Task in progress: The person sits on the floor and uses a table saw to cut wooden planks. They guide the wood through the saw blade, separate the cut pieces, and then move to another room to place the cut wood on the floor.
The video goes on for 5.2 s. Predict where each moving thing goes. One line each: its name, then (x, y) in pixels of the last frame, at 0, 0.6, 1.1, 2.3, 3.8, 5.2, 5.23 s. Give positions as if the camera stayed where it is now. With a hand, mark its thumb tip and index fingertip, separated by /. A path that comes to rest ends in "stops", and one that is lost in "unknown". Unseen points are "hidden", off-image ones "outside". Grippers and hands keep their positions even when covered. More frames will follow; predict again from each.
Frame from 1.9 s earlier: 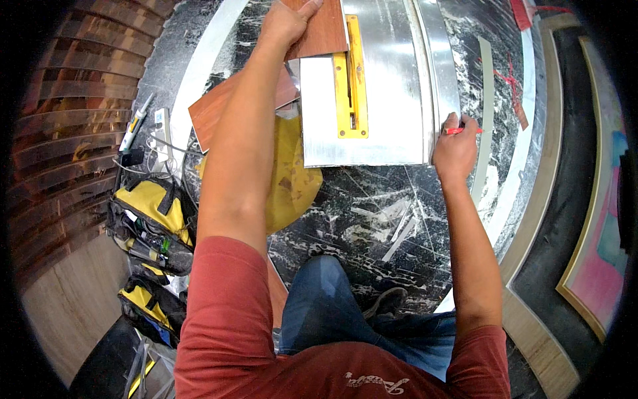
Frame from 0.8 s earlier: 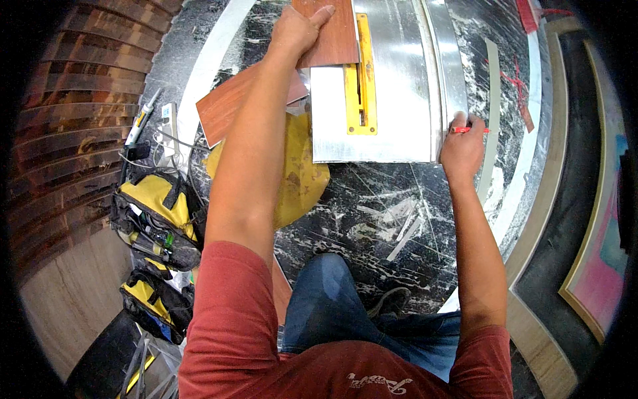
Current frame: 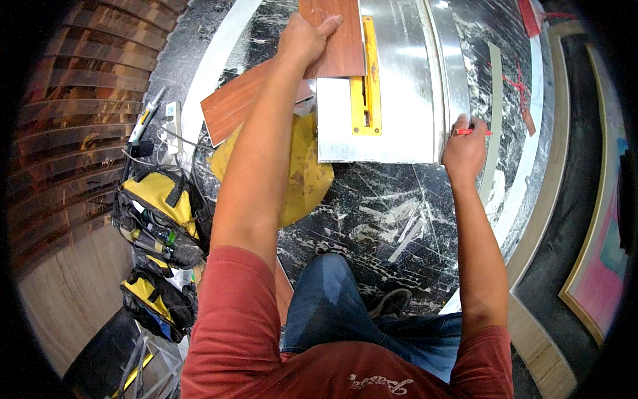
long narrow wooden plank: (335, 25) (335, 23) (335, 23) (335, 35) (332, 51) (333, 63) (333, 64)
left hand: (338, 21)/(307, 22) (343, 28)/(303, 28) (343, 35)/(303, 33) (343, 61)/(315, 58) (341, 101)/(313, 94) (343, 128)/(312, 114) (343, 129)/(312, 115)

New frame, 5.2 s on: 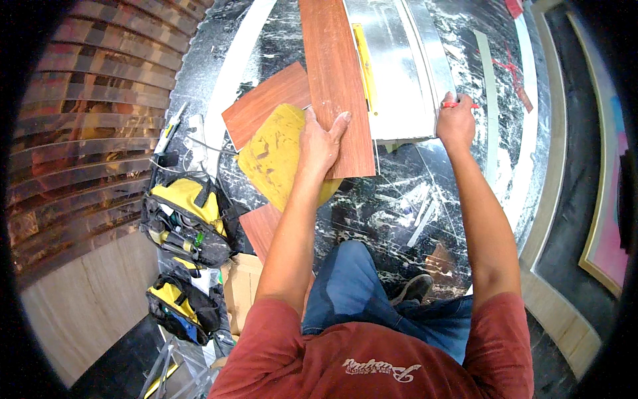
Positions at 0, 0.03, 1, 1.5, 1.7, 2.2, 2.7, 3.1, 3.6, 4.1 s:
long narrow wooden plank: (333, 65) (333, 65) (336, 64) (337, 70) (338, 74) (339, 81) (338, 86) (340, 93) (341, 96) (342, 104)
red pencil: (458, 105) (458, 105) (377, 173) (376, 180) (377, 183) (377, 195) (378, 209) (377, 219) (376, 230) (378, 240)
left hand: (348, 116)/(322, 109) (348, 117)/(321, 109) (347, 116)/(325, 110) (334, 68)/(316, 69) (334, 70)/(316, 71) (336, 79)/(317, 80) (337, 91)/(320, 92) (338, 101)/(317, 96) (331, 63)/(313, 64) (333, 75)/(314, 74)
right hand: (449, 94)/(459, 99) (449, 94)/(459, 99) (353, 159)/(357, 161) (354, 166)/(357, 171) (353, 170)/(357, 174) (355, 181)/(357, 186) (355, 195)/(359, 199) (357, 206)/(359, 209) (357, 215)/(359, 219) (357, 228)/(360, 232)

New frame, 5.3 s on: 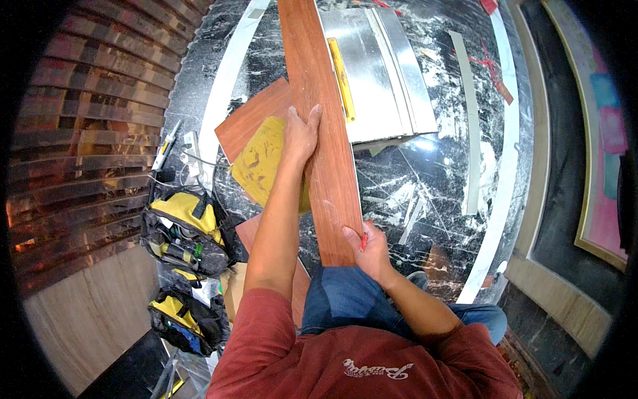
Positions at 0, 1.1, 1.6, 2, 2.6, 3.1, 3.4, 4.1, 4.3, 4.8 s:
long narrow wooden plank: (326, 125) (325, 136) (327, 139) (329, 146) (328, 148) (329, 158) (330, 159) (332, 174) (334, 179) (336, 188)
red pencil: (365, 239) (368, 258) (366, 251) (368, 260) (370, 266) (370, 278) (369, 264) (369, 273) (368, 277) (369, 281)
left hand: (318, 108)/(297, 109) (314, 91)/(298, 94) (316, 97)/(302, 101) (318, 109)/(302, 111) (315, 92)/(301, 95) (318, 102)/(303, 105) (317, 104)/(302, 106) (319, 116)/(303, 118) (320, 119)/(303, 120) (322, 127)/(304, 127)
right hand: (346, 231)/(349, 229) (350, 250)/(353, 247) (348, 239)/(350, 239) (351, 252)/(355, 250) (353, 257)/(357, 256) (354, 269)/(356, 263) (351, 256)/(354, 254) (354, 266)/(355, 263) (354, 269)/(354, 265) (355, 274)/(355, 270)

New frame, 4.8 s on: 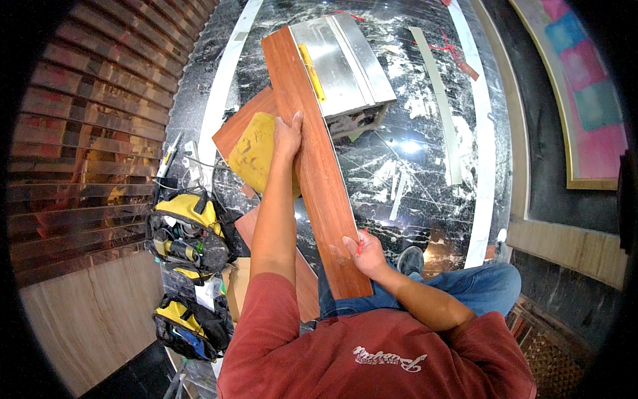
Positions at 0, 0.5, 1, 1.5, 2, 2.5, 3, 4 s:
long narrow wooden plank: (317, 160) (322, 167) (322, 176) (324, 182) (326, 185) (289, 197) (327, 194) (328, 202)
red pencil: (360, 245) (363, 253) (362, 259) (365, 266) (366, 273) (341, 274) (370, 280) (372, 289)
left hand: (300, 112)/(286, 117) (303, 118)/(290, 122) (304, 126)/(291, 129) (304, 134)/(287, 137) (304, 138)/(292, 143) (277, 147)/(279, 146) (309, 147)/(295, 147) (313, 156)/(297, 156)
right hand: (345, 239)/(346, 237) (348, 246)/(349, 245) (348, 252)/(350, 252) (351, 261)/(354, 263) (350, 269)/(354, 271) (341, 269)/(342, 276) (354, 275)/(358, 277) (357, 284)/(360, 283)

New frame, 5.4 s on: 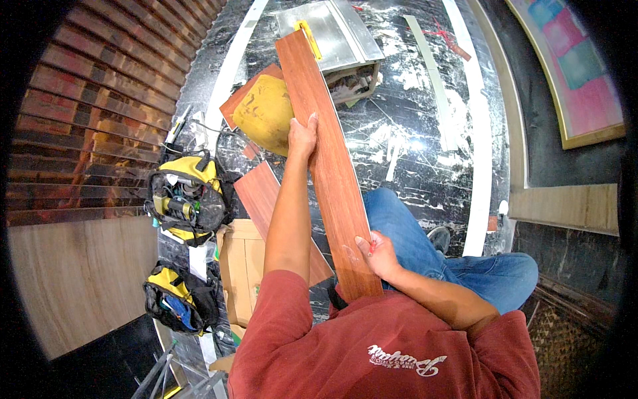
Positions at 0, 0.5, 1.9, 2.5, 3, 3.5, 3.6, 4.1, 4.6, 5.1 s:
long narrow wooden plank: (331, 162) (333, 163) (213, 251) (185, 233) stops
short wide wooden plank: (265, 206) (265, 206) (265, 206) (280, 223) (226, 198) (315, 68) (329, 59) (303, 14) (303, 12) (306, 20)
red pencil: (373, 245) (374, 246) (434, 143) (400, 153) (413, 132) (403, 87) (384, 61) (330, 4) (330, 6) (329, 12)
left hand: (315, 114)/(298, 119) (316, 116)/(301, 120) (198, 252)/(198, 256) (281, 246)/(282, 249) (227, 245)/(232, 247) (248, 75)/(256, 76) (280, 53)/(285, 52) (280, 21)/(281, 26) (287, 22)/(285, 22) (287, 21)/(277, 17)
right hand: (357, 240)/(360, 243) (359, 241)/(363, 244) (415, 142)/(427, 129) (381, 151)/(387, 137) (390, 137)/(390, 119) (379, 81)/(368, 80) (384, 59)/(376, 65) (323, 9)/(335, 17) (319, 11)/(326, 9) (323, 14)/(325, 12)

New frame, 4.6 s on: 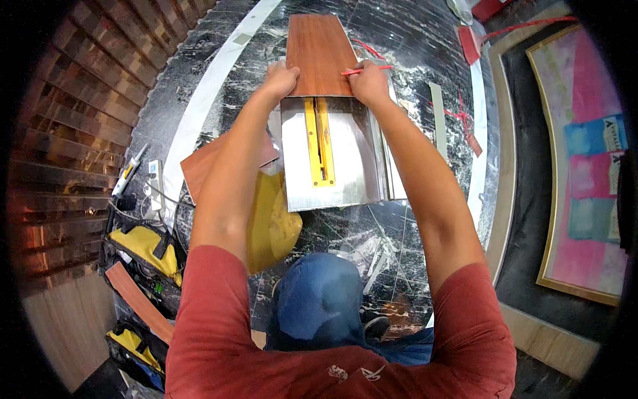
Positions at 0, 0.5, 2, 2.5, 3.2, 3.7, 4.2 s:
short wide wooden plank: (321, 56) (322, 69) (322, 79) (322, 79) (323, 81) (323, 88) (324, 95)
red pencil: (365, 70) (360, 78) (361, 84) (361, 84) (361, 86) (363, 96) (365, 109)
left hand: (297, 70)/(293, 67) (297, 71)/(284, 56) (295, 76)/(281, 60) (295, 76)/(286, 61) (297, 79)/(285, 63) (297, 89)/(284, 72) (297, 101)/(284, 82)
right hand: (348, 72)/(358, 70) (352, 79)/(354, 74) (353, 86)/(353, 78) (353, 87)/(354, 79) (354, 89)/(355, 80) (356, 100)/(356, 90) (359, 111)/(358, 101)

